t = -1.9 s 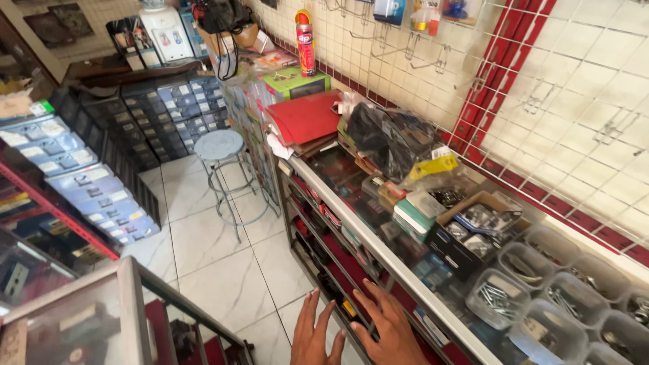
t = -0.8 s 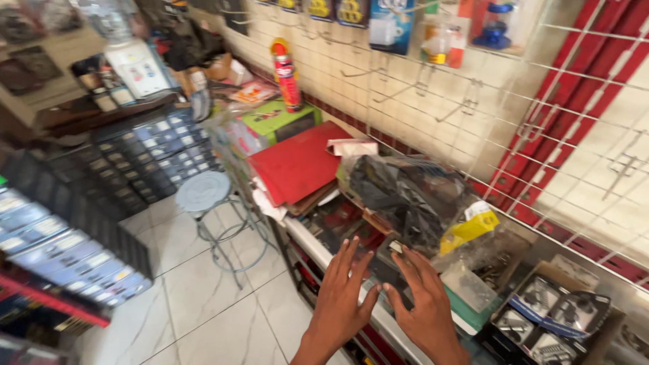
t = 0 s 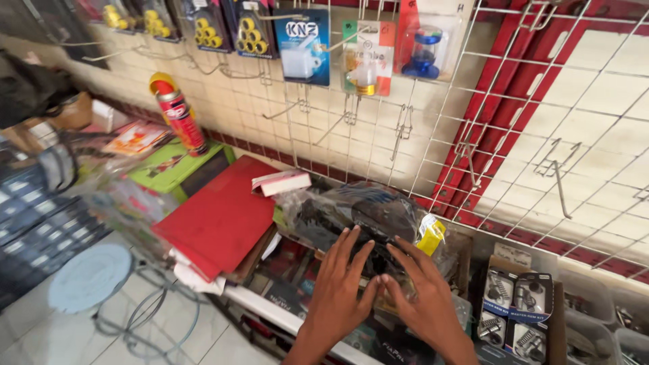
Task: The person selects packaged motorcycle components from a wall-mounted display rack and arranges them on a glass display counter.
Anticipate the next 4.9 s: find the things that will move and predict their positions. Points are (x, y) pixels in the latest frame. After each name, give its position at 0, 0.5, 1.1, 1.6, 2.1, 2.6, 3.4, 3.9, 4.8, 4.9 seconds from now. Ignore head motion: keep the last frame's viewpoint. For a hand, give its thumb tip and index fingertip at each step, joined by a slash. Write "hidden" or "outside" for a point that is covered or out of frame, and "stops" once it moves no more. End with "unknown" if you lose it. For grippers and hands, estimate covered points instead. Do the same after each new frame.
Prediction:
red and white blister pack with blue part: (430, 39) (430, 39) (445, 39) (441, 38) (451, 36) (437, 27) (425, 16) (397, 151) outside outside
left hand: (377, 279)/(369, 242) (359, 173)/(363, 144) outside outside outside outside outside (360, 207)/(354, 149) outside outside
right hand: (386, 280)/(391, 246) (400, 176)/(403, 155) (404, 67)/(464, 22) (402, 72)/(455, 36) (399, 58)/(449, 20) (413, 38)/outside (398, 23)/outside (385, 192)/(419, 134) outside/(289, 344) outside

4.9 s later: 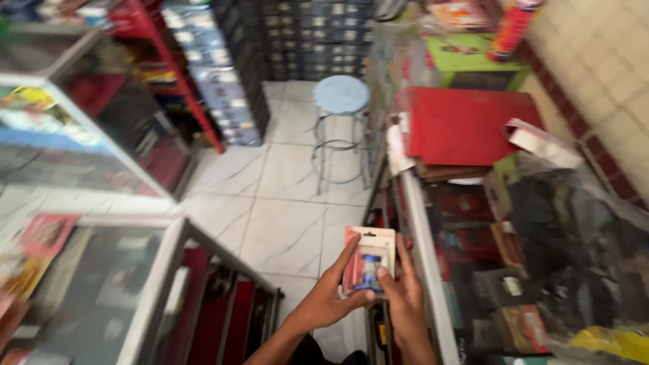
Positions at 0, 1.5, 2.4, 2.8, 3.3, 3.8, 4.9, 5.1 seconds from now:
red and white blister pack with blue part: (368, 263) outside outside hidden hidden hidden hidden hidden
left hand: (372, 293)/(357, 234) outside outside unknown
right hand: (382, 269)/(394, 239) outside outside unknown

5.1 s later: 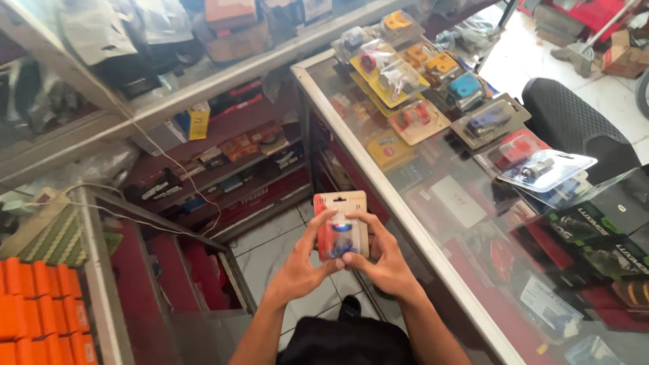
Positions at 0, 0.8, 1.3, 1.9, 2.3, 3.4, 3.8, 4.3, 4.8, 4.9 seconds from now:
red and white blister pack with blue part: (341, 226) (381, 167) (400, 113) (400, 62) (421, 42) (447, 36) (443, 36) (441, 44) (442, 52) (442, 51)
left hand: (347, 265)/(333, 212) (373, 204)/(380, 156) (382, 147)/(402, 109) (375, 90)/(409, 65) (392, 73)/(422, 42) (419, 57)/(455, 15) (423, 68)/(475, 18) (423, 73)/(471, 32) (419, 77)/(468, 48) (418, 78)/(467, 51)
right hand: (342, 257)/(347, 217) (371, 199)/(389, 165) (385, 145)/(407, 123) (383, 98)/(415, 86) (409, 79)/(441, 65) (438, 52)/(462, 52) (433, 46)/(464, 40) (424, 55)/(458, 47) (422, 65)/(458, 52) (421, 64)/(457, 50)

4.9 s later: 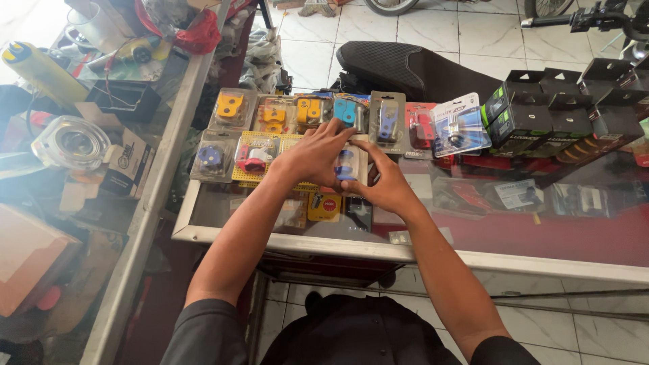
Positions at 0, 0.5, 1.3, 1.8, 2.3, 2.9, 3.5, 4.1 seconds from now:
red and white blister pack with blue part: (348, 163) (344, 165) (339, 173) (342, 174) (348, 171) (353, 178) (355, 185) (355, 185)
left hand: (344, 195)/(352, 128) (344, 197)/(348, 131) (339, 145)/(344, 144) (330, 141)/(342, 139) (327, 151)/(329, 147) (346, 155)/(346, 146) (417, 218)/(424, 198) (581, 306)/(614, 285)
right hand: (341, 188)/(351, 142) (343, 191)/(351, 145) (338, 207)/(353, 152) (337, 206)/(359, 155) (342, 204)/(365, 152) (355, 208)/(378, 153) (425, 235)/(451, 191) (588, 325)/(631, 292)

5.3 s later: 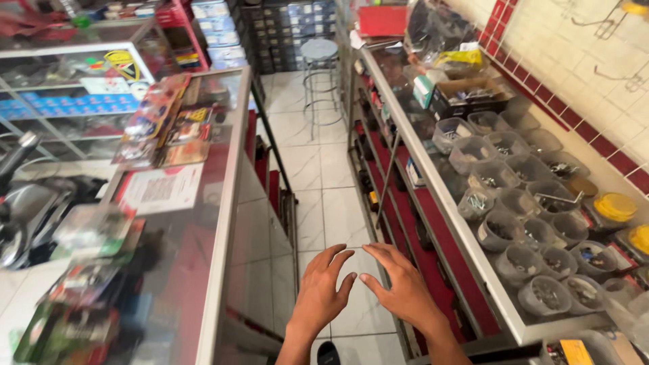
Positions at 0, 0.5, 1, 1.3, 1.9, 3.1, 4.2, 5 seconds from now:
left hand: (353, 275)/(350, 252) (340, 210)/(338, 190) (332, 162)/(331, 148) (332, 128)/(332, 116) (347, 88)/(348, 77) (333, 32)/(336, 25) outside outside
right hand: (362, 277)/(365, 246) (347, 217)/(353, 194) (351, 162)/(358, 148) (352, 119)/(358, 107) (365, 83)/(371, 76) (345, 31)/(353, 27) outside outside

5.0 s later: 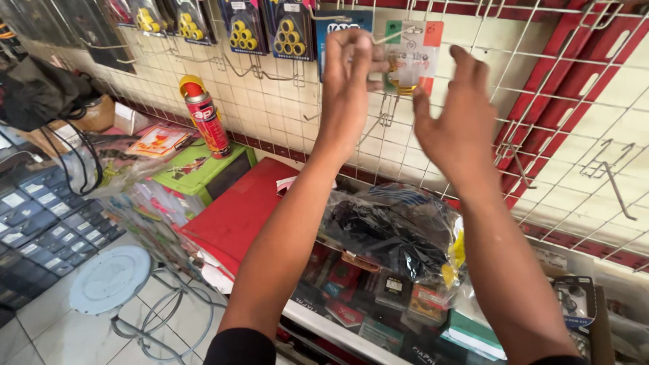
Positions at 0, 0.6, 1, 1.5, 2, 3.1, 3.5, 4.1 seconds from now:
green, white and orange blister pack with gold part: (411, 58) (409, 57) (406, 67) (386, 82) (383, 88) (324, 268) (307, 324) outside
left hand: (366, 42)/(372, 38) (377, 46)/(386, 49) (374, 54)/(362, 40) (373, 47)/(370, 57) (374, 49)/(374, 54) (332, 309)/(309, 255) outside/(294, 322) outside
right hand: (419, 93)/(456, 47) (389, 93)/(428, 44) (384, 94)/(403, 50) (369, 114)/(382, 70) (368, 126)/(386, 74) (335, 301)/(336, 255) (328, 354)/(317, 310) outside

